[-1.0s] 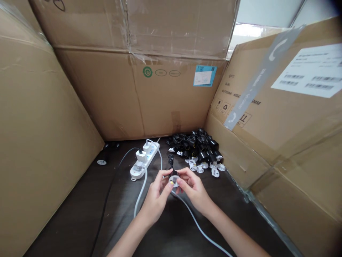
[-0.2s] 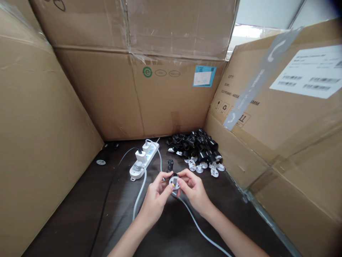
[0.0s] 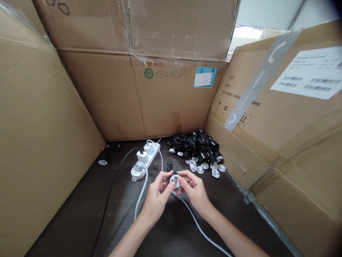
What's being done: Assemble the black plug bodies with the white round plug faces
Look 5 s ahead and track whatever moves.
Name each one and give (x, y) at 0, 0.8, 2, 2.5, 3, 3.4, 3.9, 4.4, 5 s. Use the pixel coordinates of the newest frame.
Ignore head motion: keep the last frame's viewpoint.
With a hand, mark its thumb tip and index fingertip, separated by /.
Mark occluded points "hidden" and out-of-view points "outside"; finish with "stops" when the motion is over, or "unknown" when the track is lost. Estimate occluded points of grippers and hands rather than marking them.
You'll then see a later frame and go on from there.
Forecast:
white round plug face: (175, 181) (176, 182) (176, 187) (177, 189) (177, 191) (177, 188) (177, 185) stops
black plug body: (171, 170) (174, 175) (175, 176) (174, 175) (178, 179) (176, 174) (174, 172) (172, 170) (176, 174)
left hand: (174, 183)/(173, 175) (175, 184)/(175, 175) (175, 184)/(177, 180) (174, 185)/(176, 181) (175, 187)/(177, 185) (175, 188)/(177, 180) (175, 186)/(175, 180) (176, 189)/(177, 174) (176, 186)/(175, 175)
right hand: (178, 178)/(176, 178) (181, 179)/(175, 172) (177, 184)/(171, 179) (178, 185)/(172, 175) (179, 187)/(173, 180) (182, 185)/(175, 173) (179, 181)/(172, 180) (181, 180)/(175, 174) (179, 183)/(174, 175)

